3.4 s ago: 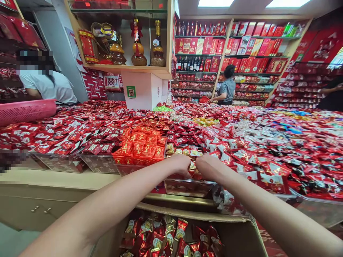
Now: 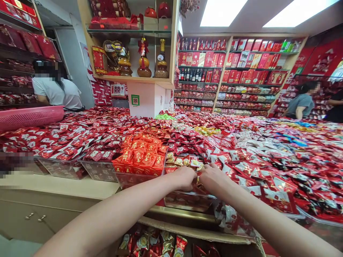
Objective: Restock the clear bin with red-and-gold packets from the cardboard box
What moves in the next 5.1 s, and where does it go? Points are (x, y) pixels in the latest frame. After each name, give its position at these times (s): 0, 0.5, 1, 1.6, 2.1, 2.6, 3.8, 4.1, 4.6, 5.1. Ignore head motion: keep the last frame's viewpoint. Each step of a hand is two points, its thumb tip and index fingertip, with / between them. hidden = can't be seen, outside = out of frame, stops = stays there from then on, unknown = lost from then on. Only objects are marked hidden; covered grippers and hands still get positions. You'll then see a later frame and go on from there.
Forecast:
red-and-gold candy packet: (198, 179) (198, 180) (200, 181) (198, 179) (195, 179) (196, 180) (189, 178) (189, 179) (203, 185) (198, 183)
left hand: (195, 191)/(195, 187) (193, 189)/(192, 186) (196, 190)/(195, 186) (196, 188)/(195, 184) (190, 194)/(187, 180) (187, 189)/(191, 187) (177, 186)/(182, 186) (178, 188)/(182, 186) (201, 192)/(201, 187) (196, 192)/(197, 190)

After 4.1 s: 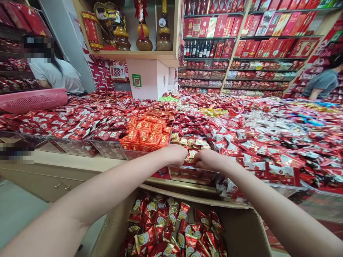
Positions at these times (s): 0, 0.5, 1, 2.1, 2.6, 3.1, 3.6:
red-and-gold candy packet: (192, 155) (205, 161) (200, 159) (202, 155) (202, 156) (204, 147) (202, 155)
left hand: (181, 163)/(185, 161) (203, 166)/(203, 163) (197, 166)/(199, 165) (200, 160)/(201, 159) (201, 162)/(199, 160) (201, 154)/(198, 151) (200, 166)/(202, 160)
right hand: (198, 164)/(196, 165) (215, 164)/(213, 168) (215, 173)/(205, 169) (220, 166)/(210, 163) (211, 159)/(206, 160) (212, 149)/(210, 150) (208, 154)/(207, 155)

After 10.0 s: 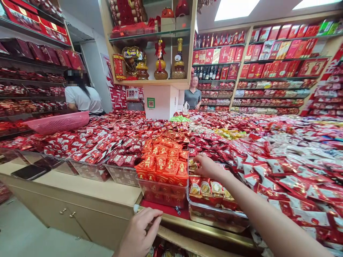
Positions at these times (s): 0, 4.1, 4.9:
red-and-gold candy packet: hidden outside (216, 215)
red-and-gold candy packet: hidden (202, 252) (201, 209)
left hand: (159, 220)/(164, 217) outside/(207, 192) (210, 207)/(206, 201)
right hand: (196, 171)/(193, 162) outside/(212, 243) (221, 211)/(220, 213)

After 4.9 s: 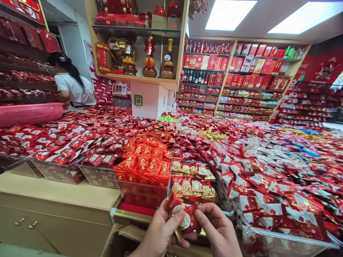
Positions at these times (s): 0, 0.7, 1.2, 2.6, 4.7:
red-and-gold candy packet: (193, 216) (197, 214) (188, 232) (186, 167) hidden
red-and-gold candy packet: (178, 211) (175, 209) (172, 217) (170, 208) hidden
left hand: (187, 208)/(184, 202) (181, 210)/(182, 199) (187, 220)/(179, 220) (173, 211)/(173, 198) unknown
right hand: (198, 212)/(197, 214) (196, 223)/(195, 208) (189, 238)/(188, 222) (187, 165)/(187, 165) (199, 145)/(195, 146)

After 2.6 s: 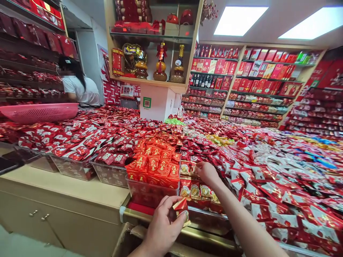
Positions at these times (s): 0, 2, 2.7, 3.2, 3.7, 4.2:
red-and-gold candy packet: (181, 209) hidden (183, 212) (194, 150) (186, 159) (184, 159)
right hand: (196, 167)/(195, 167) (208, 149)/(204, 149) (184, 209)/(186, 206) (195, 145)/(199, 142) (186, 156)/(190, 157) (187, 156)/(186, 156)

